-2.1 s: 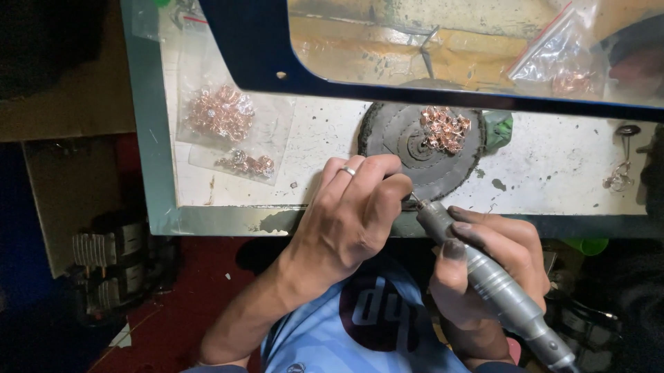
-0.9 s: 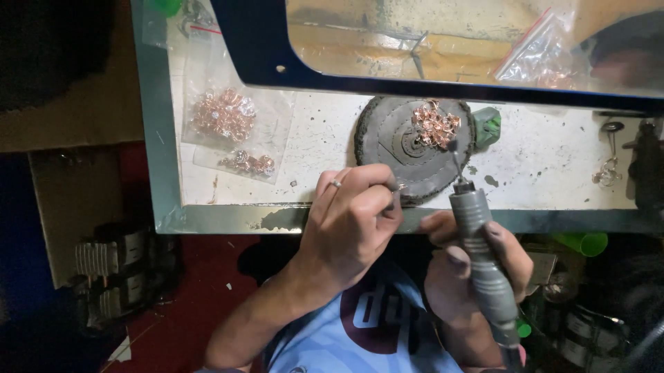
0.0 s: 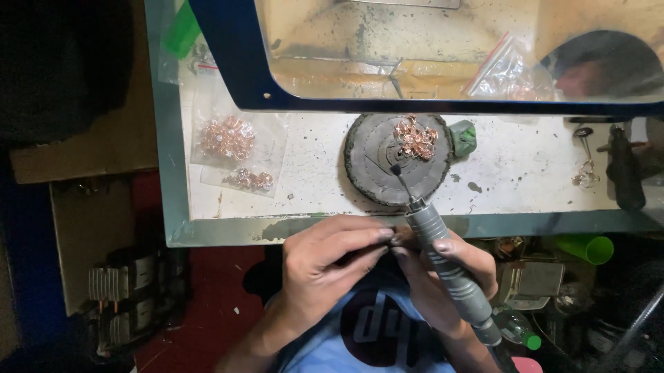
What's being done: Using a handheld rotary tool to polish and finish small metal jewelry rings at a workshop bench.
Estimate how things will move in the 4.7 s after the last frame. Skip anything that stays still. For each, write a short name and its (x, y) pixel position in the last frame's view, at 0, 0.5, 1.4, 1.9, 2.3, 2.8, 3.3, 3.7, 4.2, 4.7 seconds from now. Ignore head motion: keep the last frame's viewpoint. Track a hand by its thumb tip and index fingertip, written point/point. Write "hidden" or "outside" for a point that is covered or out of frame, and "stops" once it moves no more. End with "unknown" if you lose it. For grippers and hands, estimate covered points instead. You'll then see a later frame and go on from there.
gray handheld rotary tool: (452, 269) (494, 264) (534, 263) (457, 262) (455, 260) (460, 260) (456, 258) (514, 277) (549, 247) (549, 243)
small rose-gold jewelry ring: (394, 238) (391, 230) (380, 178) (374, 182) (374, 181) (373, 180) (372, 182) hidden hidden hidden
left hand: (386, 249)/(387, 234) (383, 224)/(367, 226) (364, 179)/(362, 178) (347, 179)/(361, 187) (339, 178)/(362, 186) (344, 178)/(360, 188) (342, 179)/(359, 187) (322, 175)/(328, 176) (378, 140)/(397, 114) (385, 156)/(389, 137)
right hand: (401, 257)/(443, 248) (465, 245)/(495, 231) (493, 231)/(524, 227) (418, 228)/(438, 222) (416, 224)/(435, 216) (418, 227)/(439, 218) (414, 226)/(434, 215) (482, 254)/(509, 242) (523, 216)/(551, 213) (516, 213)/(545, 211)

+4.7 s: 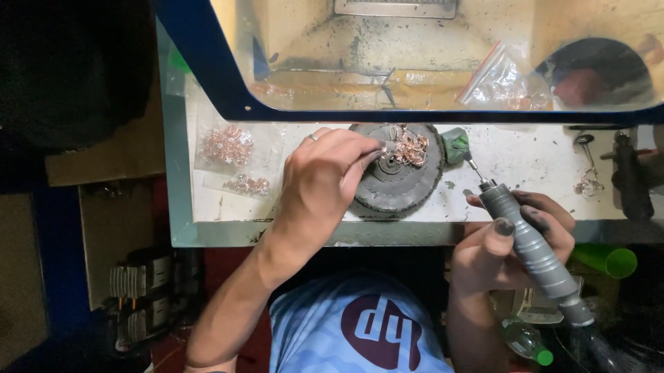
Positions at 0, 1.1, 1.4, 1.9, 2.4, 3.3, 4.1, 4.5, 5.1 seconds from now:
gray handheld rotary tool: (534, 251) (523, 248) (519, 248) (495, 229) (477, 208) (467, 197) (467, 202) (468, 210) (447, 229)
small rose-gold jewelry ring: (385, 151) (373, 159) (388, 165) (397, 169) (399, 184) (404, 172) (417, 165) (399, 198) (395, 201)
left hand: (375, 162)/(378, 144) (372, 169)/(377, 150) (382, 173)/(381, 156) (391, 180)/(397, 155) (394, 199)/(387, 163) (388, 161)/(386, 178) (397, 178)/(410, 165) (390, 203)/(389, 188) (387, 204)/(388, 195)
right hand: (500, 220)/(532, 218) (490, 219)/(519, 213) (486, 221)/(518, 212) (455, 207)/(487, 203) (416, 196)/(463, 177) (421, 178)/(455, 163) (423, 184)/(453, 166) (413, 209)/(454, 172) (408, 213)/(448, 202)

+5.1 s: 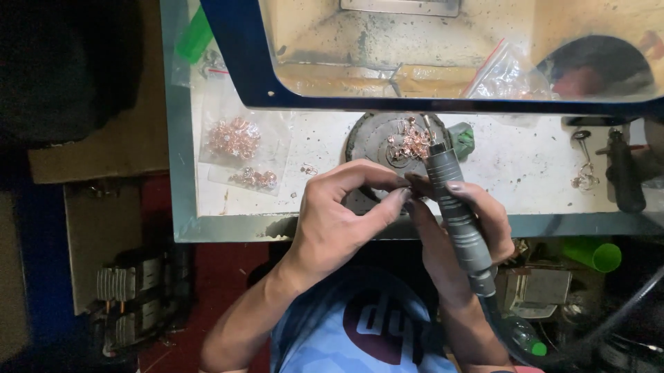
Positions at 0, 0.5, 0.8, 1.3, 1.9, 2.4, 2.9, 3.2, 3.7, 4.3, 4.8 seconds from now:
gray handheld rotary tool: (460, 220) (465, 242) (463, 247) (468, 252) (542, 220) (543, 206) (478, 257) (470, 253) (470, 249) (476, 242) (488, 256)
small rose-gold jewelry ring: (409, 193) (409, 211) (414, 226) (410, 228) (398, 176) (394, 176) stops
left hand: (403, 195)/(403, 186) (395, 216)/(405, 208) (401, 228)/(410, 217) (409, 231)/(401, 219) (384, 174)/(386, 183) (374, 169)/(382, 176) (380, 172)/(385, 176) (379, 172)/(385, 175) (376, 170)/(382, 180) stops
right hand: (420, 205)/(461, 193) (418, 226)/(461, 215) (418, 234)/(453, 218) (420, 239)/(455, 225) (502, 203)/(525, 183) (503, 189)/(524, 174) (437, 224)/(453, 218) (431, 218)/(446, 213) (430, 217)/(447, 210) (434, 212)/(450, 206) (444, 223)/(464, 219)

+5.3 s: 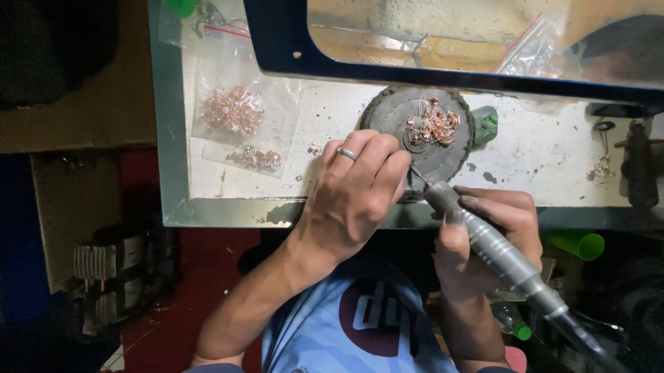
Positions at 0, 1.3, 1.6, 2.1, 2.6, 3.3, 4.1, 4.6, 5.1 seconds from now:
gray handheld rotary tool: (495, 250) (482, 251) (485, 261) (523, 262) (566, 212) (484, 257) (502, 248) (492, 253) (483, 254)
small rose-gold jewelry ring: (411, 164) (407, 215) (424, 220) (420, 208) (408, 169) (404, 168) (407, 172) (406, 168) (405, 166)
left hand: (397, 155)/(400, 167) (404, 211)/(406, 197) (415, 236)/(418, 222) (407, 209)/(415, 200) (394, 171)/(401, 163) (389, 168)/(402, 159) (391, 172)/(405, 163) (385, 171)/(408, 156) (378, 167)/(408, 151)
right hand: (452, 220)/(471, 206) (432, 230)/(481, 217) (432, 235)/(483, 227) (503, 249)/(517, 218) (536, 184)/(542, 167) (449, 220)/(452, 205) (459, 217)/(459, 196) (457, 234)/(461, 206) (446, 229)/(453, 201)

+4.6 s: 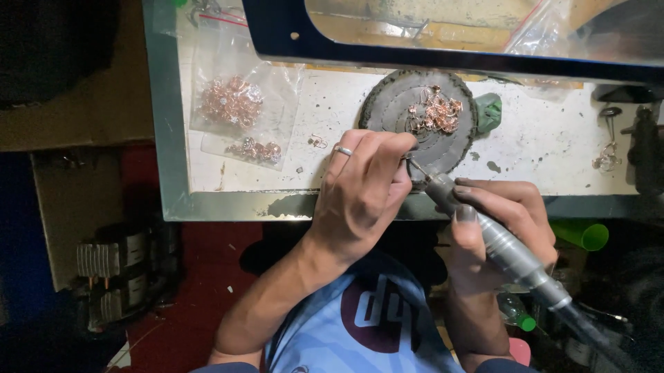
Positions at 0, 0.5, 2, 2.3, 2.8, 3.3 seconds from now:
gray handheld rotary tool: (497, 241) (488, 242) (555, 250) (590, 220) (593, 214) (588, 214)
left hand: (386, 161)/(409, 143) (380, 156)/(410, 139) (393, 172)/(400, 167) (337, 150)/(336, 154) (392, 132)/(412, 112) (380, 127)/(433, 88)
right hand: (460, 222)/(465, 195) (449, 217)/(456, 189) (541, 245)/(545, 205) (589, 213)/(591, 180) (600, 211)/(583, 175) (586, 205)/(568, 170)

